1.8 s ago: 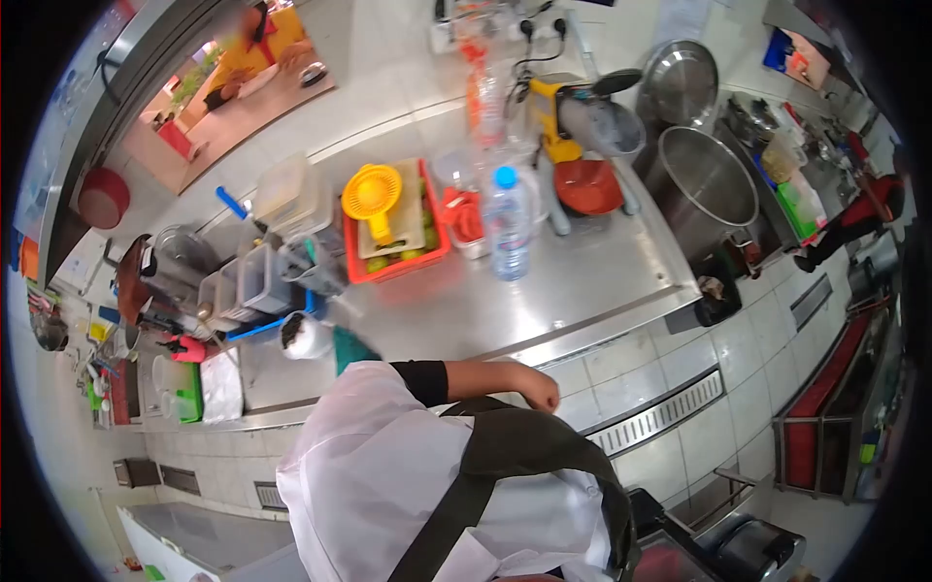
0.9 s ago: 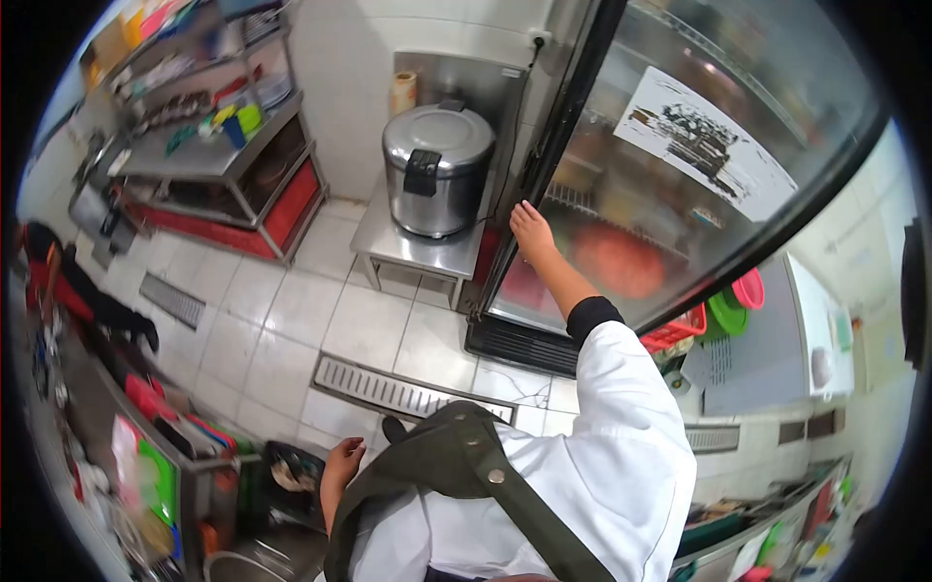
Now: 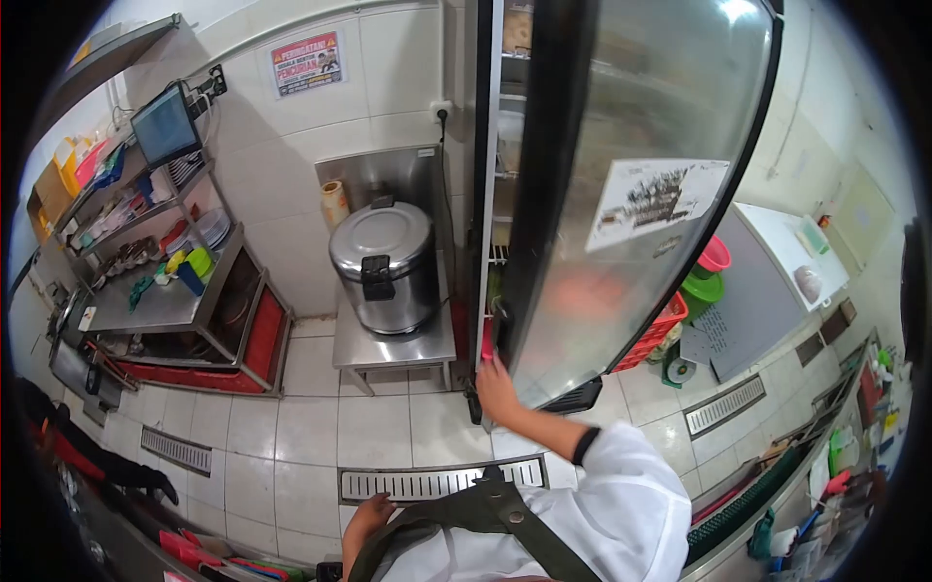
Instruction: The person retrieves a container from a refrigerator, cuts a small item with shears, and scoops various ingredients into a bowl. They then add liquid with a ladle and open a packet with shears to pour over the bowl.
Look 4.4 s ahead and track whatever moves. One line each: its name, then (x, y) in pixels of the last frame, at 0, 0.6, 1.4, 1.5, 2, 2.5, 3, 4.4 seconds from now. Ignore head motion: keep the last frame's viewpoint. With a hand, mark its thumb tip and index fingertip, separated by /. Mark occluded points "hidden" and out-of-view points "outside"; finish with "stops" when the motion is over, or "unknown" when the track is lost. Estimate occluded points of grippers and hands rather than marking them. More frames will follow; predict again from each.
glass refrigerator door: (641, 218) (781, 280) stops
round tub with red lid: hidden (633, 19) (632, 15) (640, 17) (617, 8) hidden hidden outside
left hand: (396, 505)/(389, 494) (572, 286)/(579, 261) (639, 11)/outside (646, 18)/outside (653, 22)/outside unknown
right hand: (481, 396)/(481, 377) (593, 489)/(623, 476) (628, 377)/(645, 371) (628, 373)/(645, 368) (640, 355)/(652, 347) unknown

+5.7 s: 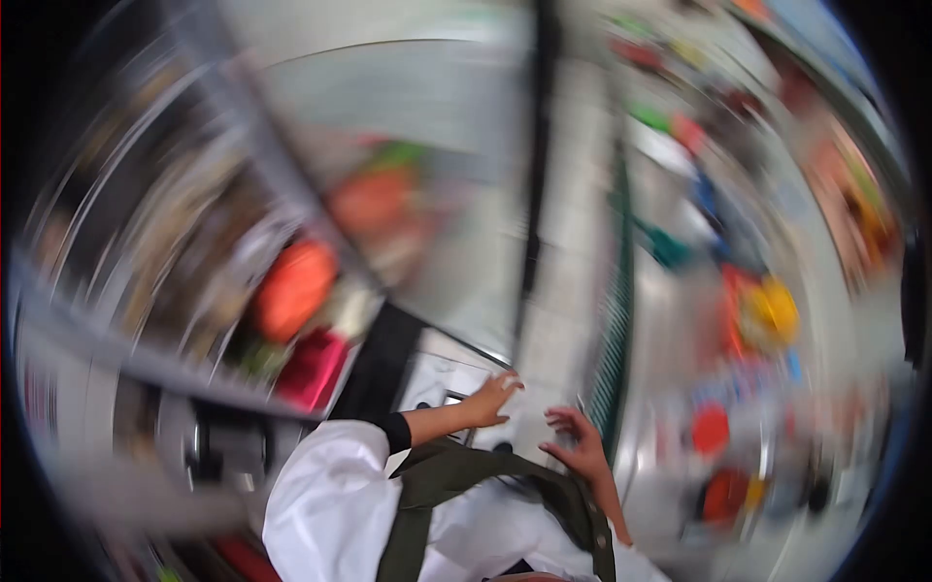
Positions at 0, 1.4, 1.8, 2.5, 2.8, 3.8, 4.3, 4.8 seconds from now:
left hand: (507, 418)/(519, 388) (84, 167)/(87, 125) (83, 165)/(86, 123) (84, 162)/(83, 121) (83, 158)/(79, 121) stops
right hand: (537, 448)/(549, 415) (110, 120)/(107, 112) (111, 147)/(108, 139) (128, 146)/(122, 148) (127, 146)/(122, 149) (97, 150)/(112, 148) (91, 141)/(101, 138) (91, 85)/(85, 108)

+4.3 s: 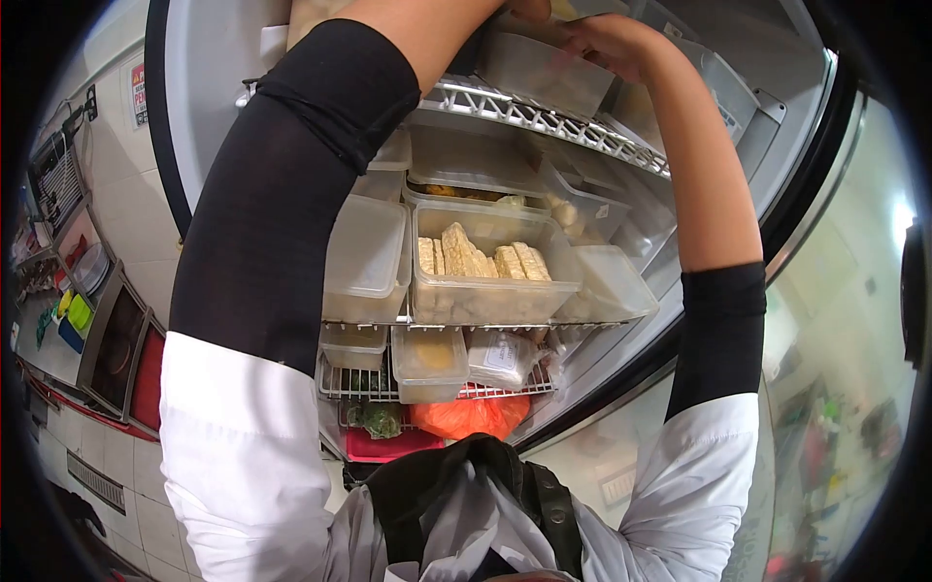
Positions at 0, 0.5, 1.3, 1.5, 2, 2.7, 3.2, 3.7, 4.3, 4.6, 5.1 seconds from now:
glass refrigerator door: (808, 407) (808, 407) (808, 407) (808, 407) (808, 407) (592, 527) (498, 311) (498, 311) hidden hidden hidden
small clear packet of pale topping: hidden (640, 26) (583, 368) (540, 490) outside outside outside outside outside outside outside
right hand: (553, 23)/(554, 38) outside (650, 404)/(603, 395) (570, 501)/(541, 501) outside outside outside outside unknown

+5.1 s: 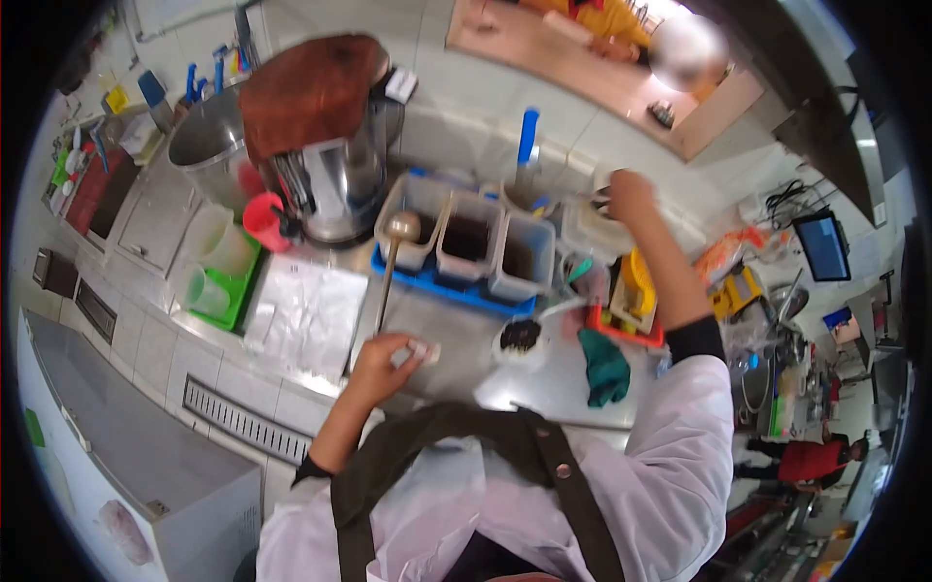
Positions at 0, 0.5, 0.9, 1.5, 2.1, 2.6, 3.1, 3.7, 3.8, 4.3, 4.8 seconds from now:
small clear packet of pale topping: (428, 352) (448, 363) (449, 365) (440, 356) (438, 352) (435, 348) (432, 344) (430, 345) (432, 346) (436, 358) (501, 374)
black-handled shears: (594, 201) (509, 403) (472, 391) (467, 377) (462, 369) (462, 366) (527, 404) (572, 379) stops
left hand: (425, 355)/(424, 350) (443, 358)/(445, 354) (445, 360)/(444, 358) (441, 347)/(439, 346) (442, 344)/(440, 343) (438, 339)/(436, 338) (413, 324)/(411, 324) (425, 359)/(420, 337) (424, 358)/(419, 337) (429, 364)/(426, 352) (490, 378)/(487, 377)
right hand: (606, 207)/(616, 199) (521, 432)/(526, 414) (481, 403)/(494, 385) (463, 397)/(485, 376) (458, 389)/(480, 364) (459, 382)/(480, 375) (538, 428)/(547, 407) (550, 408)/(560, 394) (510, 409)/(512, 395) (440, 368)/(438, 350) (514, 381)/(516, 377)

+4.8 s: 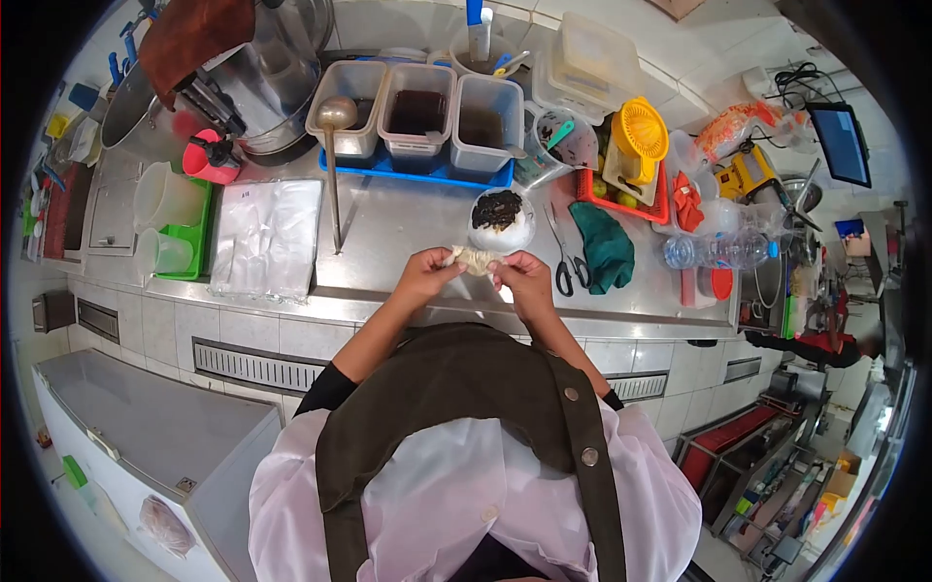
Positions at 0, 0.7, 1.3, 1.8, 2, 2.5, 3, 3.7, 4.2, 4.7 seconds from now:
small clear packet of pale topping: (475, 260) (502, 238) (499, 240) (504, 236) (492, 229) stops
left hand: (463, 267)/(460, 265) (487, 242)/(482, 248) (486, 249)/(490, 234) (482, 237)/(482, 236) (483, 228)/(485, 223) (488, 220)/(490, 215) (487, 230)/(489, 209) (474, 251)/(466, 244) (469, 248)/(466, 242) (480, 254)/(477, 247)
right hand: (491, 267)/(493, 262) (510, 247)/(518, 244) (515, 233)/(509, 247) (504, 249)/(516, 231) (501, 242)/(507, 234) (502, 233)/(508, 230) (501, 233)/(510, 233) (496, 237)/(488, 230) (501, 236)/(500, 230) (506, 241)/(506, 230)

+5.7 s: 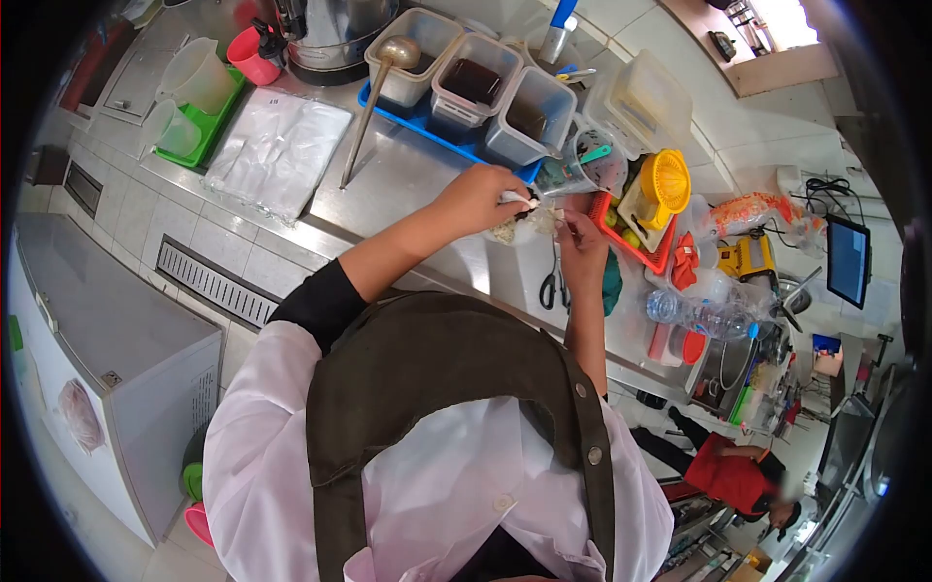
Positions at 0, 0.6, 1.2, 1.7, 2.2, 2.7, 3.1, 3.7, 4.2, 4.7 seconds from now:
round tub with red lid: (690, 346) (690, 346) (690, 346) (690, 346) (690, 346) (690, 346) (700, 342) (675, 352) (694, 367) (694, 367)
small clear packet of pale topping: (527, 220) (194, 300) (147, 173) hidden hidden hidden hidden hidden hidden hidden
green cloth: (612, 282) (612, 282) (612, 282) (612, 282) (612, 282) (612, 282) (612, 282) (627, 285) (661, 302) (661, 302)
left hand: (523, 209)/(522, 200) (181, 284)/(177, 287) (145, 174)/(147, 175) (209, 238)/(211, 243) (267, 312)/(272, 308) (372, 315)/(374, 305) (571, 344)/(582, 320) (610, 317)/(628, 287) (671, 369)/(679, 348) (684, 333)/(660, 334)
right hand: (557, 224)/(556, 214) (362, 249)/(355, 230) (190, 225)/(198, 219) (166, 196)/(180, 197) (380, 323)/(386, 326) (602, 356)/(629, 362) (681, 341)/(715, 337) (640, 361)/(668, 329) (688, 331)/(695, 335) (692, 339)/(698, 338)

